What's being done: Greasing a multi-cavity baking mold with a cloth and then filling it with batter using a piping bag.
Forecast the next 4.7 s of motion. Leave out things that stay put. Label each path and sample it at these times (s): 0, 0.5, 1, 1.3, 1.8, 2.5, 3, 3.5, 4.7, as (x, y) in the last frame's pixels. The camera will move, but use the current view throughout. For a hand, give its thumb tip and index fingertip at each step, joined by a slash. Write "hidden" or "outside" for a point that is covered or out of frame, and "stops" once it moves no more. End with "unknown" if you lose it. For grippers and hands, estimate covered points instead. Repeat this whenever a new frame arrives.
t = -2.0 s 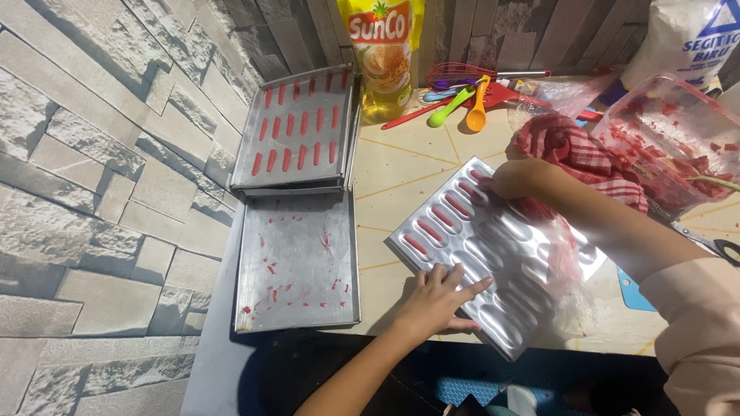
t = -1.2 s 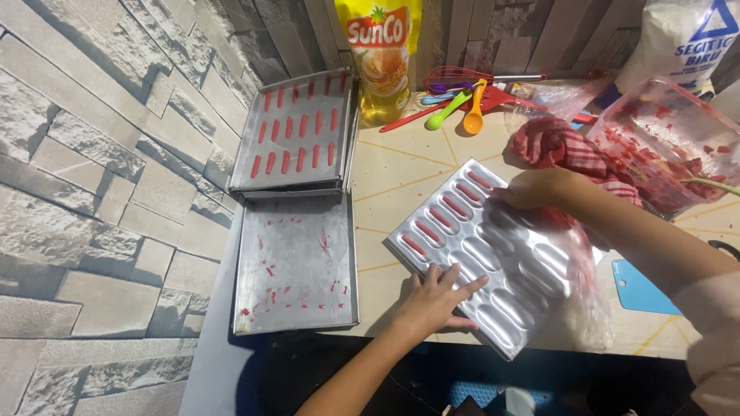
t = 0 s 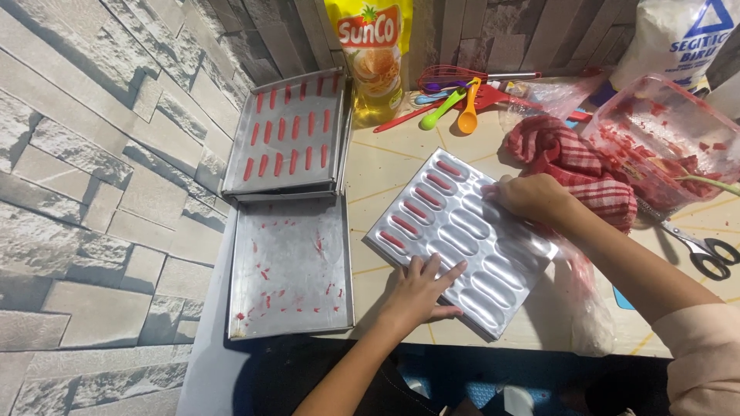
plastic piping bag of red batter: (575, 260) (574, 259) (575, 261) (581, 261) (582, 262) (575, 261) (568, 276) (563, 268) (568, 269)
right hand: (530, 207)/(513, 194) (498, 200)/(503, 191) (492, 197)/(507, 196) (505, 199)/(502, 196) (511, 207)/(505, 202) (517, 221)/(520, 214) (502, 195)/(501, 224) (494, 212)/(501, 218) (493, 214)/(492, 208)

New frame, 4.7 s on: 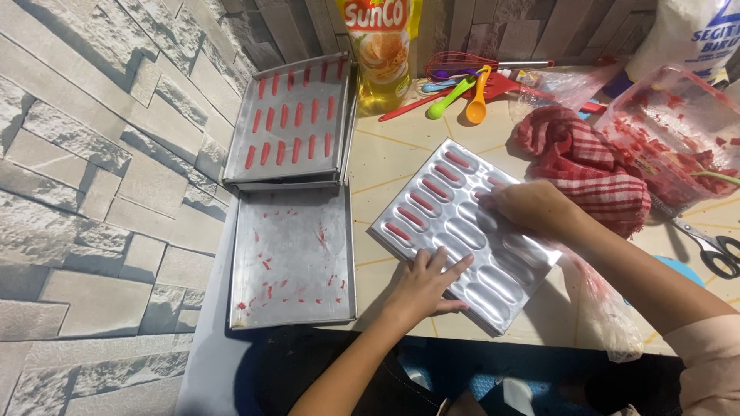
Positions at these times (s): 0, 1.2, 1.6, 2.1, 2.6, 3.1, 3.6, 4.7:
metal multi-cavity baking mold: (468, 236) (469, 235) (471, 235) (474, 235) (474, 235) (474, 235) (474, 234) (464, 211)
plastic piping bag of red batter: (578, 266) (583, 262) (571, 278) (569, 280) (568, 279) (572, 280) (580, 279) (561, 308)
right hand: (501, 208)/(500, 201) (512, 217)/(518, 218) (494, 224)/(504, 218) (489, 226)/(491, 217) (481, 221)/(491, 221) (492, 225)/(498, 224) (512, 237)/(500, 227) (639, 283)/(627, 269)

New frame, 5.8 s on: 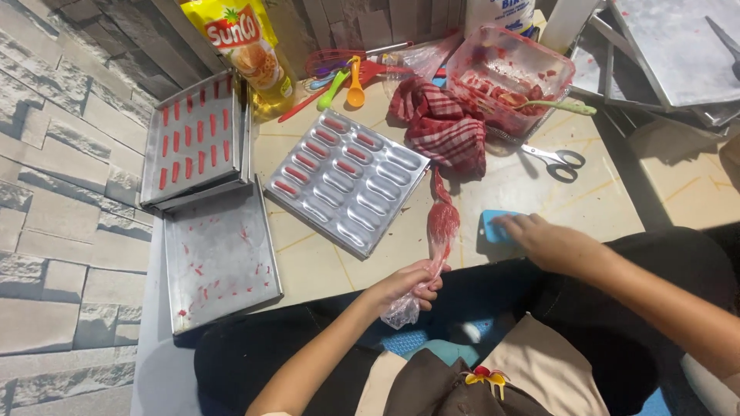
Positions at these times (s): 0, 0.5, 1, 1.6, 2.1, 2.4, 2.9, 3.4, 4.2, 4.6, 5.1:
plastic piping bag of red batter: (439, 237) (440, 243) (444, 257) (442, 243) (448, 252) (450, 245) (460, 241) (467, 237) (431, 230) (441, 225) (435, 221)
blue plastic dough scraper: (502, 226) (440, 219) (433, 229) (429, 187) (440, 213) (436, 205) (518, 197) (530, 193) stops
left hand: (432, 278)/(445, 265) (434, 287)/(440, 276) (442, 290)/(445, 293) (437, 290)/(441, 289) (449, 300)/(454, 304) (452, 297)/(456, 297) (464, 284)/(461, 280) (327, 246)/(323, 208) (341, 247)/(341, 224) (328, 240)/(332, 224) (327, 240)/(333, 223)
right hand: (529, 246)/(504, 224) (463, 221)/(439, 208) (458, 232)/(436, 228) (460, 211)/(440, 188) (453, 220)/(447, 212) (449, 215)/(440, 200) (545, 220)/(511, 199) (428, 209)/(443, 177) (357, 201)/(378, 200) (367, 206)/(373, 189) (369, 192)/(348, 192)

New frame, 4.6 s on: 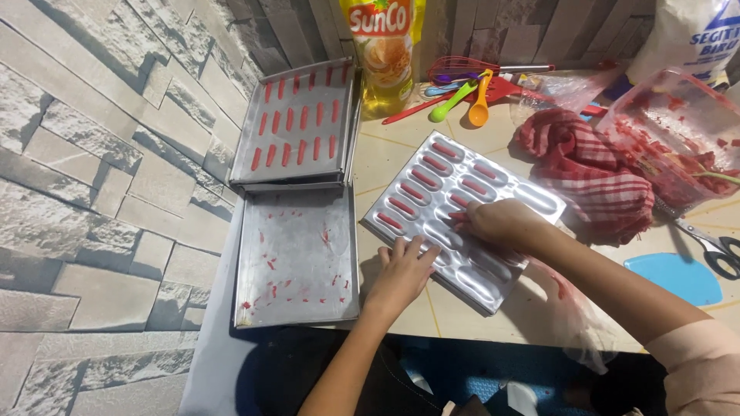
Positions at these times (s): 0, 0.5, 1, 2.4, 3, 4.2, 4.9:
left hand: (430, 269)/(437, 251) (428, 268)/(438, 250) (428, 268)/(438, 249) (430, 267)/(433, 244) (432, 265)/(407, 231) stops
right hand: (473, 238)/(481, 219) (481, 225)/(453, 217) (461, 220)/(458, 218) (470, 236)/(496, 243) (449, 253)/(472, 240) (441, 242)/(460, 244) (464, 252)/(488, 252)

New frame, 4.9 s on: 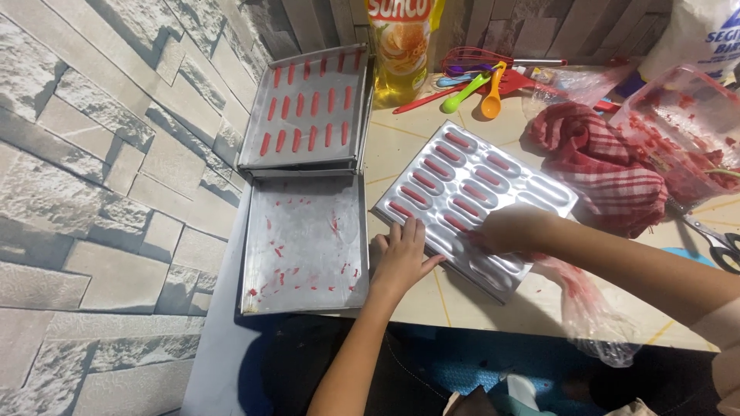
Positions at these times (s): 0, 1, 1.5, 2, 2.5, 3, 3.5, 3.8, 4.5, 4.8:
plastic piping bag of red batter: (560, 275) (543, 287) (543, 286) (554, 291) (562, 288) (572, 296) (569, 309) (585, 293) (561, 295) (553, 284)
left hand: (444, 255)/(420, 224) (436, 259)/(419, 224) (436, 259)/(419, 224) (438, 258)/(418, 225) (440, 257)/(418, 224) (427, 250)/(414, 219) (465, 285)/(472, 255) (467, 288)/(471, 259) (468, 291)/(479, 259) (466, 291)/(479, 260)
right hand: (475, 244)/(499, 245) (453, 237)/(456, 234) (450, 234)/(456, 230) (445, 248)/(463, 241) (469, 252)/(477, 248) (533, 247)/(515, 230) (549, 255)/(546, 236) (621, 230)/(591, 230) (592, 236)/(566, 235) (594, 226)/(579, 220)

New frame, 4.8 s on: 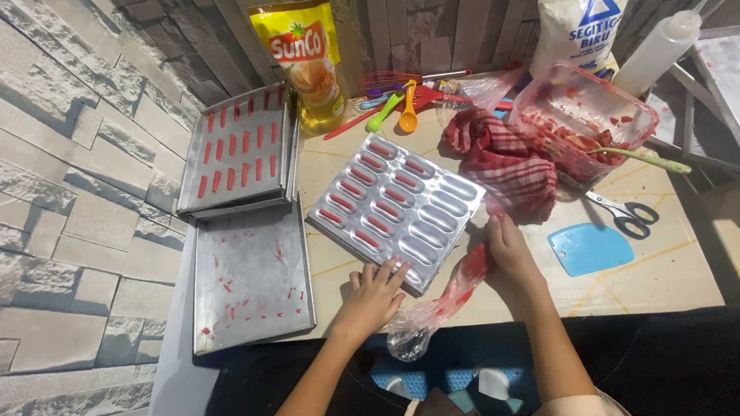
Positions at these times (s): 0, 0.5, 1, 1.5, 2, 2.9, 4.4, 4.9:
plastic piping bag of red batter: (468, 275) (467, 277) (483, 263) (485, 250) (487, 246) (491, 247) (510, 287) (510, 286)
blue plastic dough scraper: (591, 248) (591, 248) (591, 248) (591, 248) (591, 248) (591, 248) (584, 272) (564, 259)
left hand: (402, 296)/(409, 265) (393, 293)/(397, 264) (393, 294)/(398, 263) (391, 296)/(394, 265) (391, 294)/(394, 265) (392, 294)/(395, 265) (462, 331)/(466, 314) (478, 349)/(490, 337)
right hand: (488, 217)/(482, 213) (497, 222)/(481, 216) (482, 204)/(470, 215) (468, 179)/(467, 193) (452, 197)/(443, 188) (457, 200)/(454, 193) (574, 321)/(566, 260) (589, 274)/(597, 270)

